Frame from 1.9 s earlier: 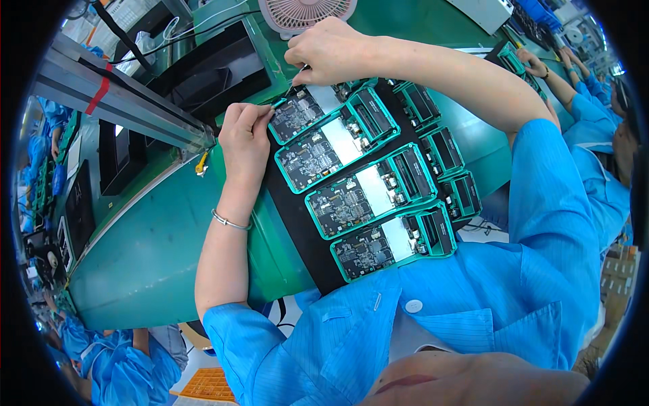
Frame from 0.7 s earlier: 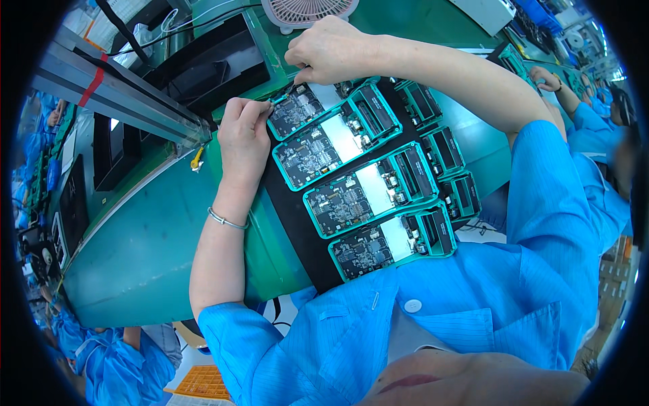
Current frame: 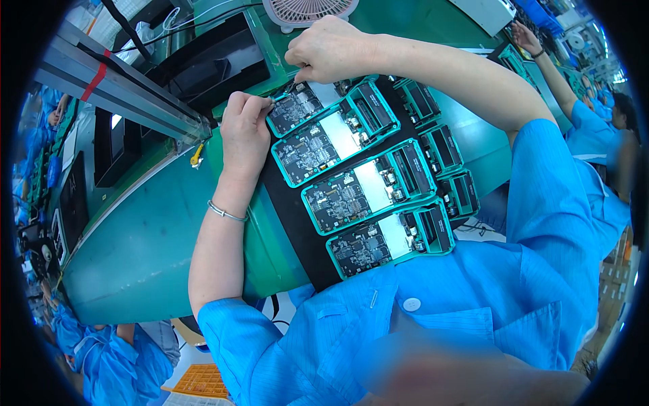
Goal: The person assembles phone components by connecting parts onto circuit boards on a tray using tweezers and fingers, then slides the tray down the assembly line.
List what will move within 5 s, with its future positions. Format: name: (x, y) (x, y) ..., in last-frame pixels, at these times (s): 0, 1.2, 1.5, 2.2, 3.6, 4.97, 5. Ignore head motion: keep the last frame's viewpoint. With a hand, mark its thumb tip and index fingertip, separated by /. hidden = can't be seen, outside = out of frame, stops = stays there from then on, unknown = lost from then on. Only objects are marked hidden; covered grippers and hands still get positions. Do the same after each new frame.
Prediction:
black tweezers: (290, 81) (297, 124) (295, 125) (294, 124) (325, 166) (320, 169) (321, 169)
small teal plastic pry stick: (278, 98) (286, 140) (285, 140) (285, 140) (310, 179) (316, 181) (317, 181)
left hand: (266, 106)/(265, 105) (274, 148)/(274, 146) unknown
right hand: (301, 79)/(311, 63) (310, 117)/(322, 97) (311, 117)/(323, 98) (312, 118)/(315, 100) (343, 160)/(354, 137) (345, 164)/(344, 147) (345, 164)/(344, 147)

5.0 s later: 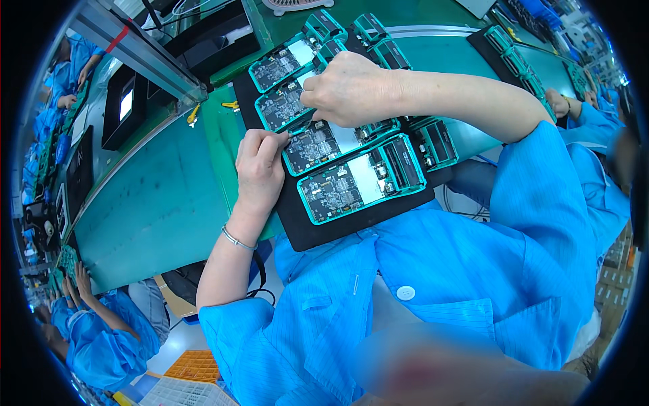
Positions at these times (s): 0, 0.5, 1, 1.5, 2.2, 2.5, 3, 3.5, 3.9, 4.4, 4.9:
black tweezers: (298, 121) (300, 120) (329, 161) (326, 166) (322, 168) (322, 168) (321, 168) (323, 167) (321, 176) (321, 173) (326, 168)
small teal plastic pry stick: (295, 133) (298, 137) (311, 171) (315, 176) stops
left hand: (283, 142)/(284, 140) (285, 146)/(285, 146) (298, 181)/(299, 176) (301, 187)/(303, 181) stops
right hand: (321, 117)/(320, 101) (323, 117)/(321, 101) (347, 154)/(358, 137) (344, 161)/(352, 143) (342, 158)/(347, 148) (339, 161)/(343, 150) (339, 162)/(342, 149) (340, 160)/(343, 146) (355, 168)/(358, 162) (353, 163)/(353, 156) (345, 162)/(346, 147)

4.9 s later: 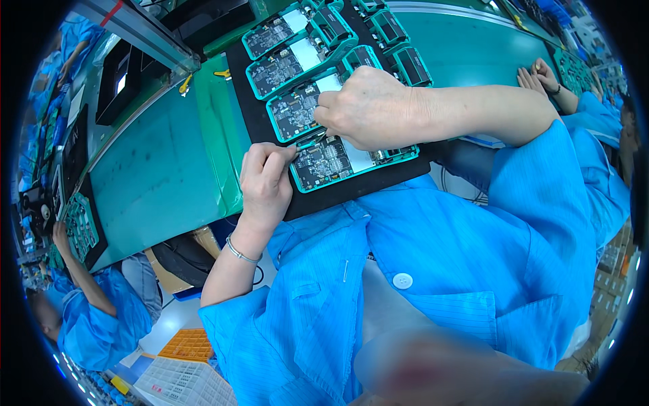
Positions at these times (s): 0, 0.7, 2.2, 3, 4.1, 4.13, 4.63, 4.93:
black tray with four teal phone housings: (306, 95) (306, 95) (325, 95) (464, 87) stops
black tweezers: (314, 136) (311, 133) (426, 158) (349, 115) (194, 77) stops
small teal plastic pry stick: (304, 149) (306, 151) (244, 81) (163, 70) (177, 92) (177, 92) (183, 90) (184, 90)
right hand: (335, 130)/(337, 114) (333, 128)/(334, 113) (401, 166)/(400, 157) (357, 130)/(367, 126) (197, 77)/(209, 63) (196, 78)/(208, 64) (203, 79)/(212, 66) (204, 76)/(212, 64)

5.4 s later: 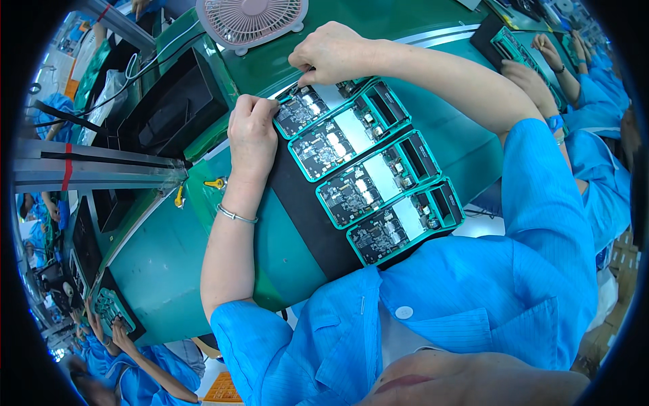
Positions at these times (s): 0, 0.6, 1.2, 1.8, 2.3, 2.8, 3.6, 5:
black tweezers: (294, 84) (295, 83) (292, 81) (311, 112) stops
small teal plastic pry stick: (283, 100) (283, 99) (283, 101) (297, 129) (301, 130) stops
left hand: (273, 109)/(273, 107) (273, 108)/(273, 105) (270, 107)/(272, 105) (286, 131)/(285, 129) (290, 135)/(290, 133) stops
right hand: (305, 84)/(317, 68) (303, 82)/(317, 68) (299, 83)/(312, 66) (320, 104)/(336, 86) (322, 111)/(334, 92) stops

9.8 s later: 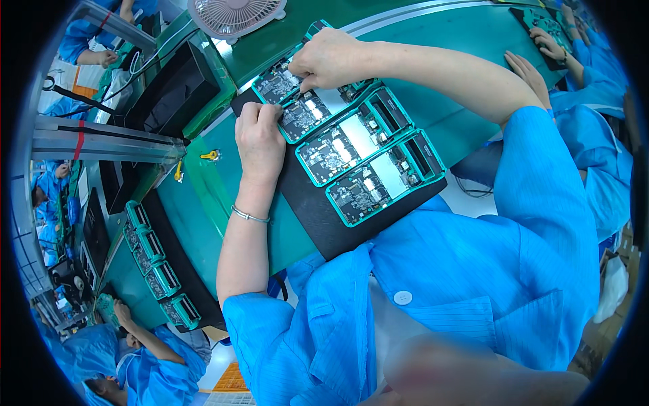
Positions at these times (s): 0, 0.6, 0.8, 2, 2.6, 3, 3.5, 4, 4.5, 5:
black tweezers: (294, 96) (292, 94) (305, 90) (321, 125) (320, 125) (320, 124) (350, 162) (348, 167) stops
small teal plastic pry stick: (288, 107) (289, 108) (291, 119) (312, 141) (313, 140) (316, 144) (331, 175) (339, 178) stops
right hand: (306, 87)/(312, 75) (305, 87)/(314, 73) (313, 92)/(321, 75) (335, 122)/(341, 106) (335, 123)/(336, 106) (336, 124)/(336, 108) (366, 159)/(377, 141) (365, 163)/(371, 145) (363, 162)/(368, 146) (368, 168)/(368, 151)

